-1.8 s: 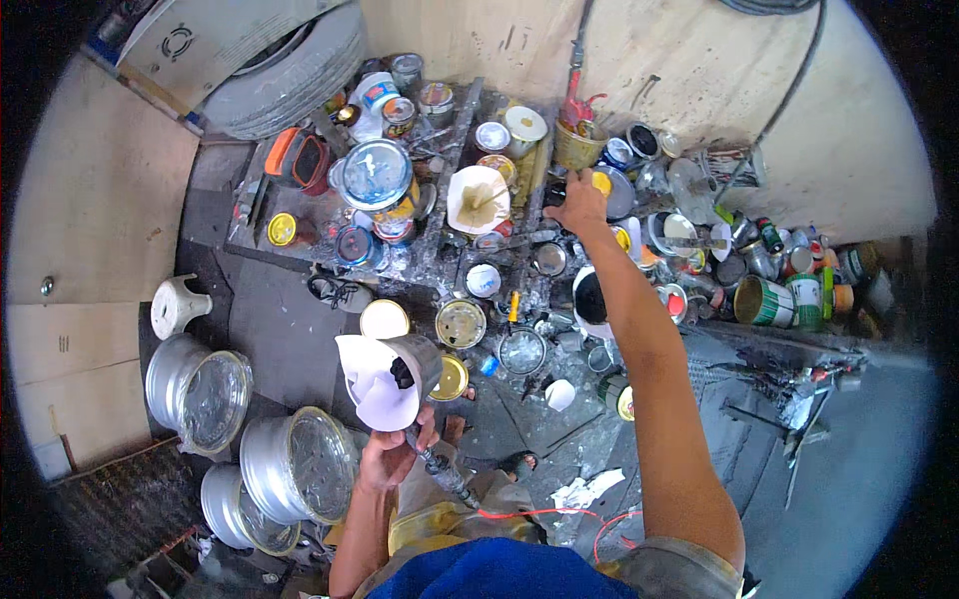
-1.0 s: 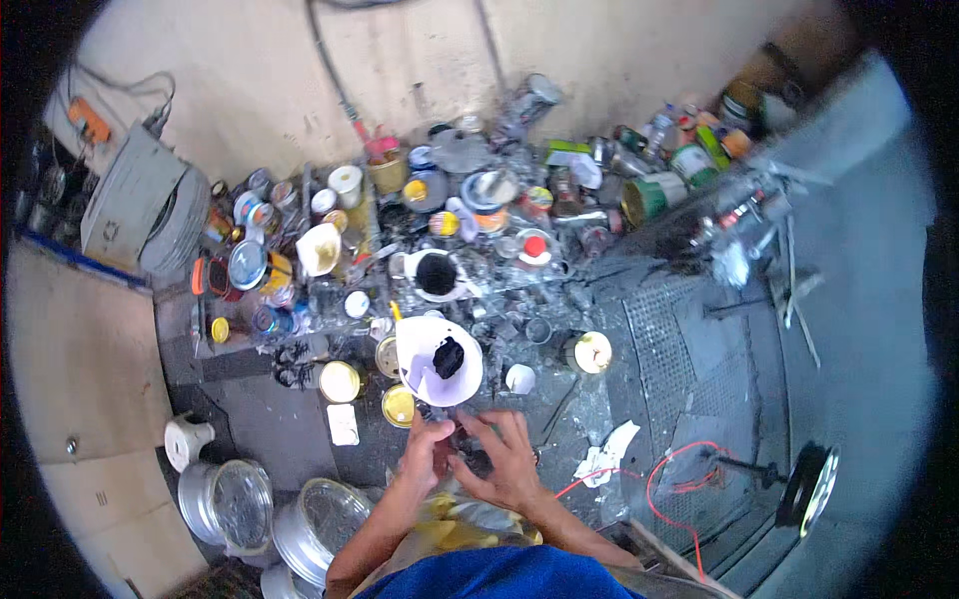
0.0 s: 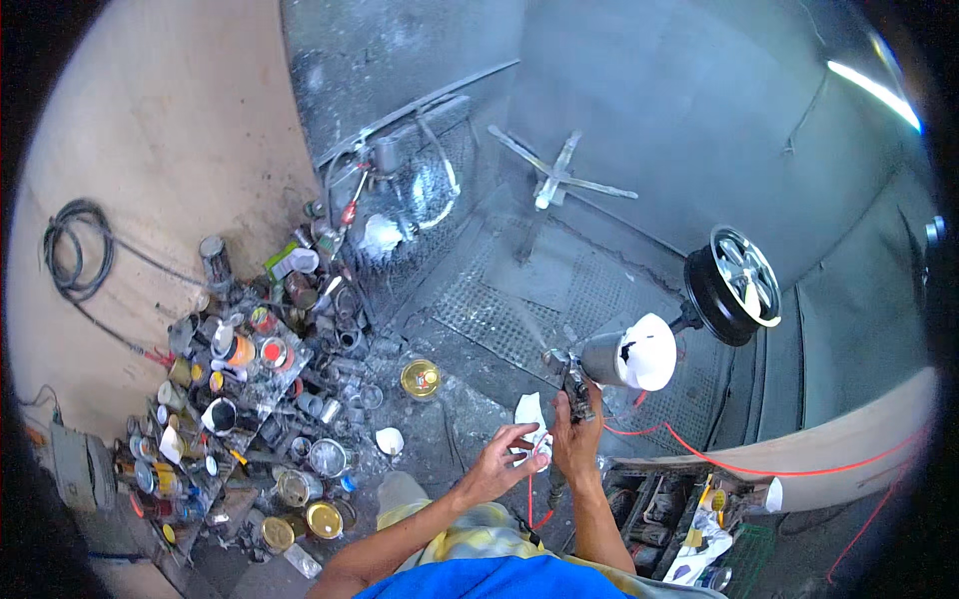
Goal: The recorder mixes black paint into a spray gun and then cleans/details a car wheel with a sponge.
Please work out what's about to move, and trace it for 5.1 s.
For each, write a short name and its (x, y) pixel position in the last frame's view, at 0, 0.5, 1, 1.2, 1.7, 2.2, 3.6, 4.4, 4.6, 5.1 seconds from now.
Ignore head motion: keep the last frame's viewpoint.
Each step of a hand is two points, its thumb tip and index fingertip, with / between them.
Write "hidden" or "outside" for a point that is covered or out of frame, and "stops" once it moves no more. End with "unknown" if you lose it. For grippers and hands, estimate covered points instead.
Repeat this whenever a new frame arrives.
spray gun with metal cup and white paper strainer: (602, 367) (587, 299) (500, 221) (507, 215) (516, 228) (553, 242) (593, 229) (593, 266) (647, 268) (678, 285)
left hand: (543, 461)/(536, 427) (549, 368)/(548, 357) (487, 274)/(488, 275) (489, 276)/(491, 274) (509, 293)/(517, 287) (525, 306)/(534, 301) (550, 274)/(560, 267) (575, 219)/(574, 247) (551, 203)/(563, 228) (592, 272)/(596, 286)
right hand: (560, 399)/(574, 379) (553, 326)/(564, 313) (479, 244)/(486, 240) (486, 238)/(494, 232) (491, 241)/(499, 235) (521, 241)/(531, 234) (564, 238)/(576, 237) (573, 288)/(579, 274) (615, 284)/(624, 273) (649, 296)/(660, 288)

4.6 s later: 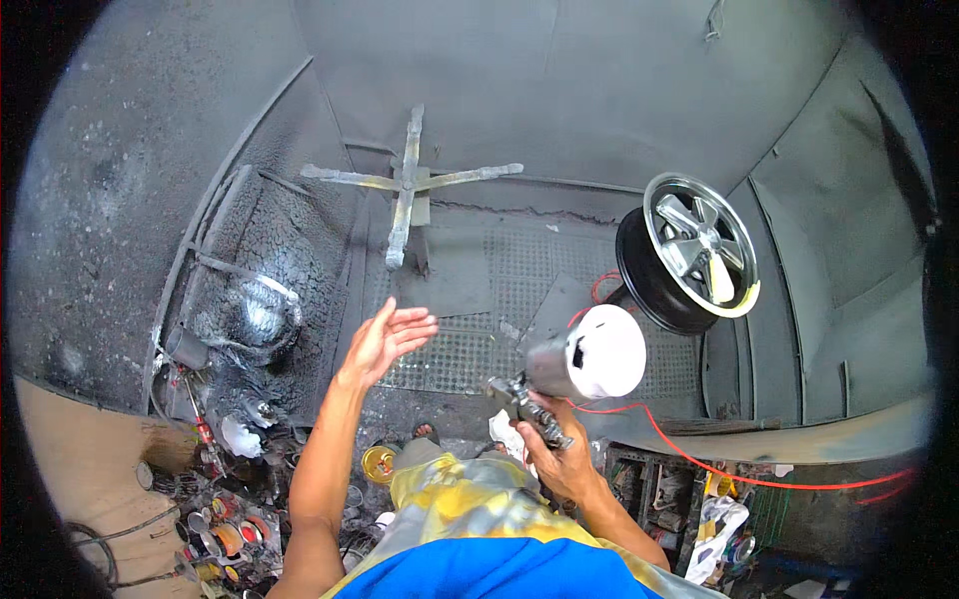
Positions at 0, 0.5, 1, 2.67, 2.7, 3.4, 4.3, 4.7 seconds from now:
spray gun with metal cup and white paper strainer: (557, 374) (613, 381) (637, 399) (638, 239) (635, 239) (598, 264) (606, 268) (535, 253)
left hand: (390, 298)/(425, 315) (485, 375)/(500, 376) (525, 375)/(538, 372) (581, 340)/(595, 334) (579, 343)/(595, 336) (574, 375)/(577, 375) (600, 319)/(609, 288) (530, 284)/(530, 275)
right hand: (513, 430)/(524, 398) (569, 429)/(584, 399) (593, 441)/(612, 412) (597, 246)/(612, 232) (596, 246)/(611, 231) (563, 295)/(574, 268) (570, 334)/(578, 307) (516, 297)/(516, 279)

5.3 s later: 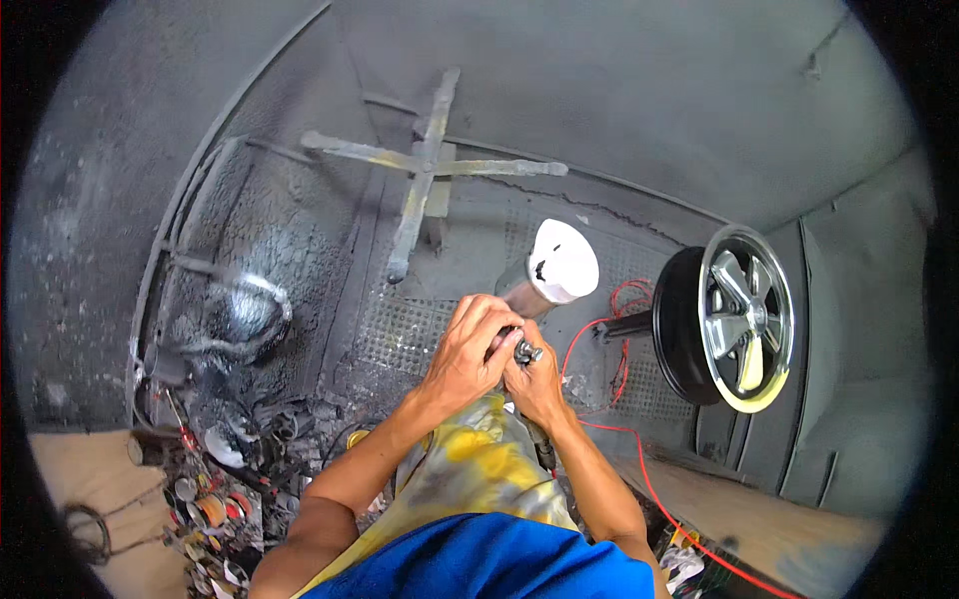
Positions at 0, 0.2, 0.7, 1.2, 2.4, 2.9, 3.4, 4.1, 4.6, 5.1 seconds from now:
spray gun with metal cup and white paper strainer: (529, 297) (550, 345) (622, 448) (698, 482) (744, 450) (742, 450) (740, 451) (741, 451) (735, 493) (733, 519)
left hand: (516, 337)/(515, 323) (480, 311)/(478, 306) (586, 378)/(573, 372) (701, 390)/(694, 379) (732, 372)/(730, 386) (740, 380)/(734, 386) (743, 374)/(736, 385) (738, 372)/(735, 383) (729, 373)/(730, 385) (708, 392)/(714, 410)
right hand: (497, 344)/(503, 325) (517, 382)/(529, 356) (569, 469)/(591, 448) (665, 476)/(676, 474) (734, 422)/(738, 431) (732, 424)/(738, 433) (735, 424)/(739, 436) (734, 424)/(737, 436) (727, 454)/(730, 467) (725, 485)/(724, 497)

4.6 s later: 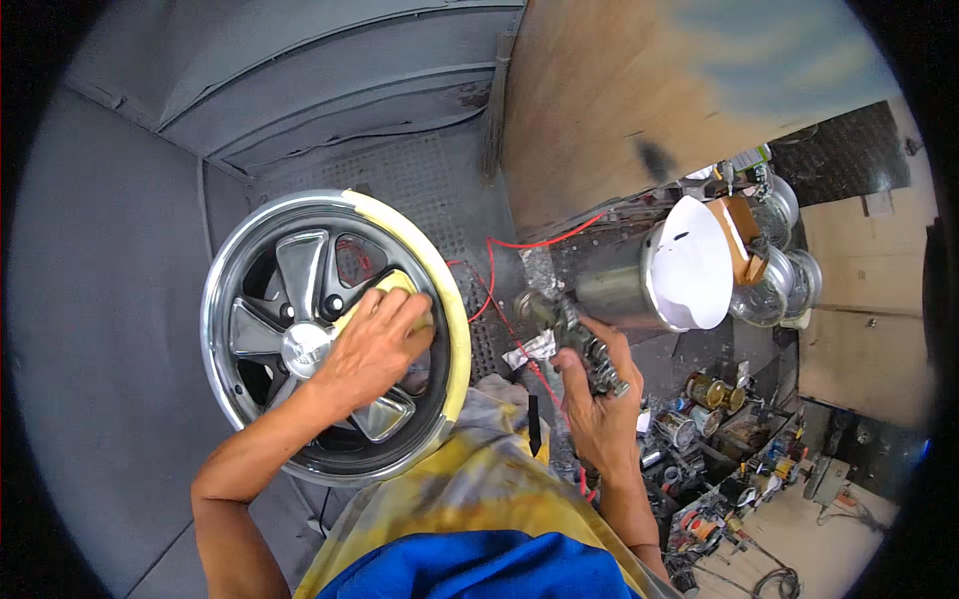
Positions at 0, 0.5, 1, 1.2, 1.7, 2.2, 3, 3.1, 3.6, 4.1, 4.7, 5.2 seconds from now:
spray gun with metal cup and white paper strainer: (617, 299) (658, 273) (576, 318) (555, 318) (542, 315) (630, 294) (674, 290) (675, 290) (678, 290) (675, 289) (559, 320) (561, 323)
left hand: (413, 347)/(428, 328) (472, 426)/(495, 412) (381, 251)/(378, 242) (378, 265)/(373, 255) (380, 268)/(381, 259) (498, 373)/(499, 357) (581, 426)/(591, 413) (581, 426)/(591, 413) (581, 425)/(594, 409) (579, 426)/(591, 414) (398, 260)/(389, 264) (448, 406)/(429, 403)
right hand: (556, 359)/(574, 326) (601, 317)/(617, 293) (526, 392)/(541, 349) (509, 395)/(522, 351) (504, 391)/(515, 349) (560, 369)/(581, 333) (602, 337)/(621, 311) (602, 335)/(621, 309) (604, 334)/(625, 310) (605, 335)/(624, 310) (512, 398)/(525, 358) (512, 405)/(527, 363)

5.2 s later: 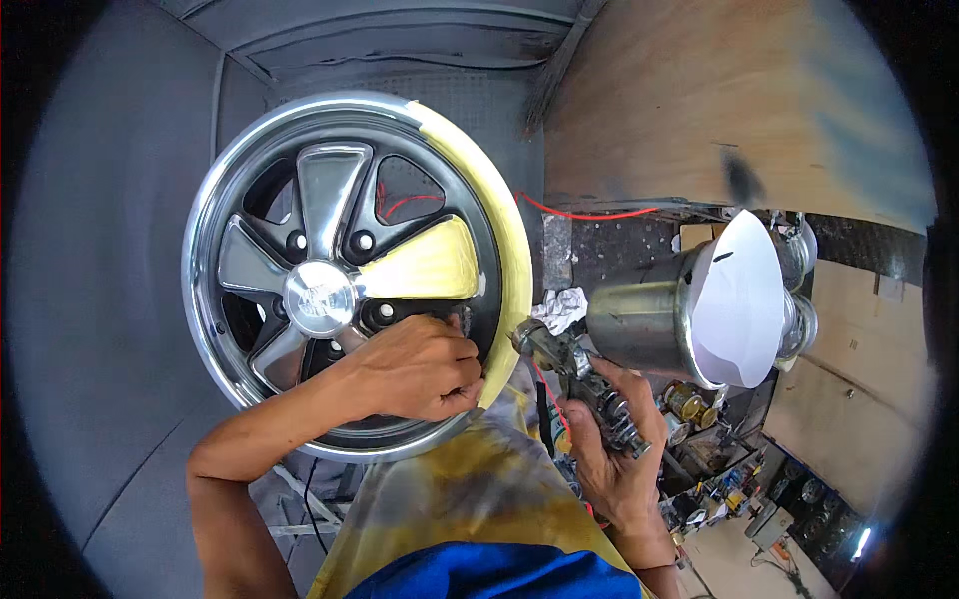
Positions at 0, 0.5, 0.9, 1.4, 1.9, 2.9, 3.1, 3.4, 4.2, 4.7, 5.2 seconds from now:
spray gun with metal cup and white paper strainer: (637, 329) (623, 316) (619, 323) (622, 326) (618, 329) (638, 328) (638, 331) (634, 333) (646, 328) stops

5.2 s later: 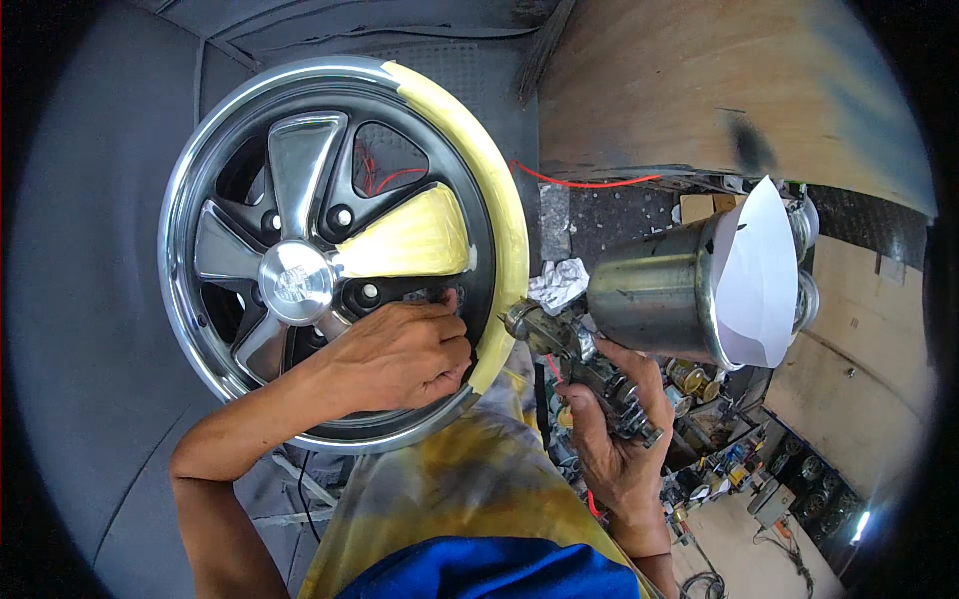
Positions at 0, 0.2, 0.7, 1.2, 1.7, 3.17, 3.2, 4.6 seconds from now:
spray gun with metal cup and white paper strainer: (640, 304) (649, 301) (641, 305) (631, 308) (641, 305) (640, 298) (640, 299) (659, 291)
right hand: (560, 398)/(585, 347) (566, 391)/(595, 344) (563, 392)/(589, 346) (550, 404)/(576, 354) (567, 393)/(592, 347) (564, 390)/(591, 344) (563, 390)/(589, 344) (576, 382)/(603, 332)

